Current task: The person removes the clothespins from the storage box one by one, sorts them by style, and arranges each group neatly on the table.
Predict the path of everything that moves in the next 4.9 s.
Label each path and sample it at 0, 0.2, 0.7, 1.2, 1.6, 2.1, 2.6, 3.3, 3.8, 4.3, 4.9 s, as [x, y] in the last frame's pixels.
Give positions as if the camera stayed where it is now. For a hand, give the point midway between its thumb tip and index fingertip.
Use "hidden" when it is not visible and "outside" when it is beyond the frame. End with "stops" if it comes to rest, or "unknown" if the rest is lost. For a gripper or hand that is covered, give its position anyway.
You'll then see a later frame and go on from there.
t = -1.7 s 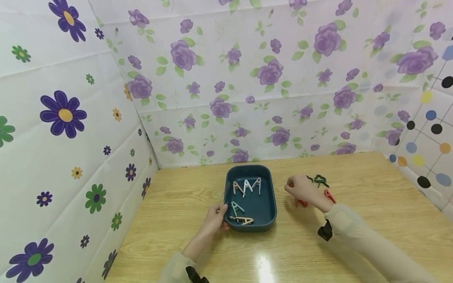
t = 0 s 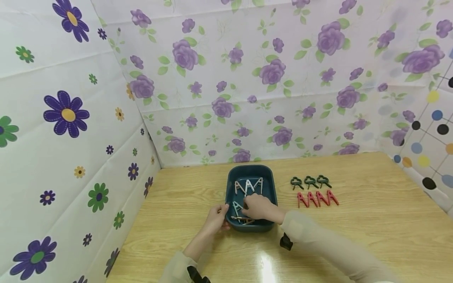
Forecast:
light teal clothespin: [237, 208] [237, 208] [237, 203] [238, 191] [241, 191] [237, 207] [247, 187] [294, 200] [303, 212] [306, 216] [306, 216]
pale orange clothespin: [245, 221] [245, 221] [242, 214] [238, 206] [241, 210] [244, 216] stops
right hand: [241, 209] [238, 210] [238, 209] [235, 193] [238, 195] [235, 208] [247, 192] [293, 204] [301, 215] [289, 199] [250, 206]

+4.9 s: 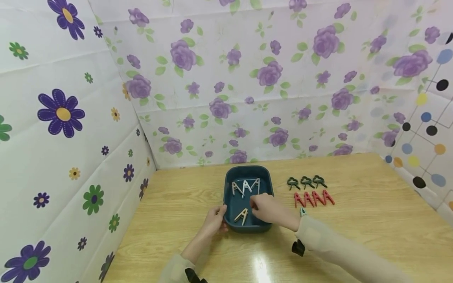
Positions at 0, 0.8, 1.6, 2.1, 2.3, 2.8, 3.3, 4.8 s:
pale orange clothespin: [243, 215] [243, 216] [256, 217] [253, 221] [251, 213] [247, 201] [252, 194] [303, 199]
right hand: [249, 207] [241, 214] [248, 210] [250, 215] [250, 215] [249, 203] [253, 195] [302, 203]

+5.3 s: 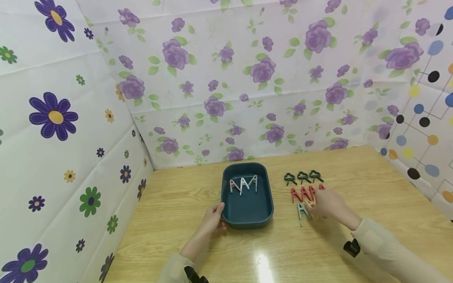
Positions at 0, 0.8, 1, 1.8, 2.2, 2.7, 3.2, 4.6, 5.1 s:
right hand: [307, 209] [309, 213] [309, 212] [298, 195] [287, 189] [271, 183] [260, 177] [244, 187] [237, 177]

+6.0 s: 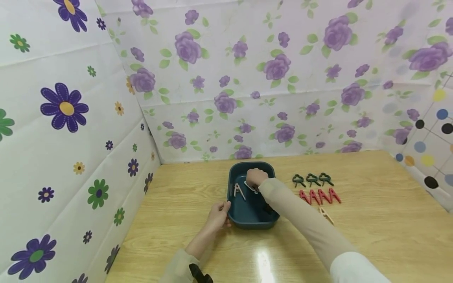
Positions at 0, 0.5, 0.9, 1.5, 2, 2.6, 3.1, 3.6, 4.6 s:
white clothespin: [251, 186] [249, 186] [246, 185] [248, 182] [251, 179] [264, 175] [288, 183] [311, 197] [337, 216]
right hand: [247, 183] [248, 180] [247, 184] [250, 182] [253, 183] [263, 180] [286, 188] [307, 203] [334, 218]

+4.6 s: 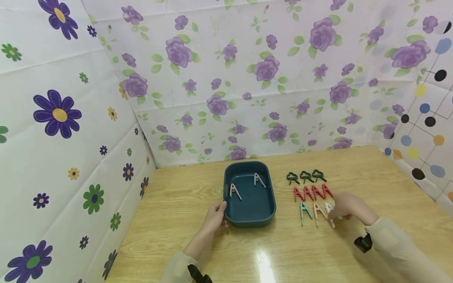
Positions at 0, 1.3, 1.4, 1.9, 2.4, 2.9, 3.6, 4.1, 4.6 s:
gray clothespin: [258, 179] [258, 179] [258, 179] [258, 179] [257, 180] [251, 185] [244, 192] [246, 188] [246, 180]
right hand: [327, 213] [277, 185] [273, 183] [257, 171] [250, 175] [248, 178] [241, 186] [242, 185] [245, 183]

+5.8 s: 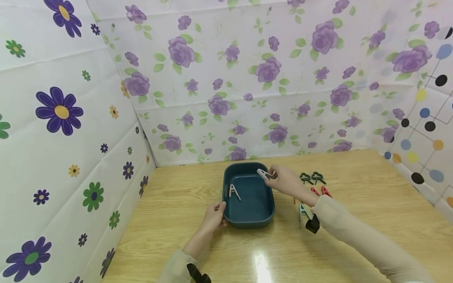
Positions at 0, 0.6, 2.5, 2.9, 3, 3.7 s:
gray clothespin: [264, 175] [290, 184] [340, 209] [342, 212] [342, 212] hidden
right hand: [264, 178] [288, 188] [337, 209] [319, 198] [309, 195] [274, 188]

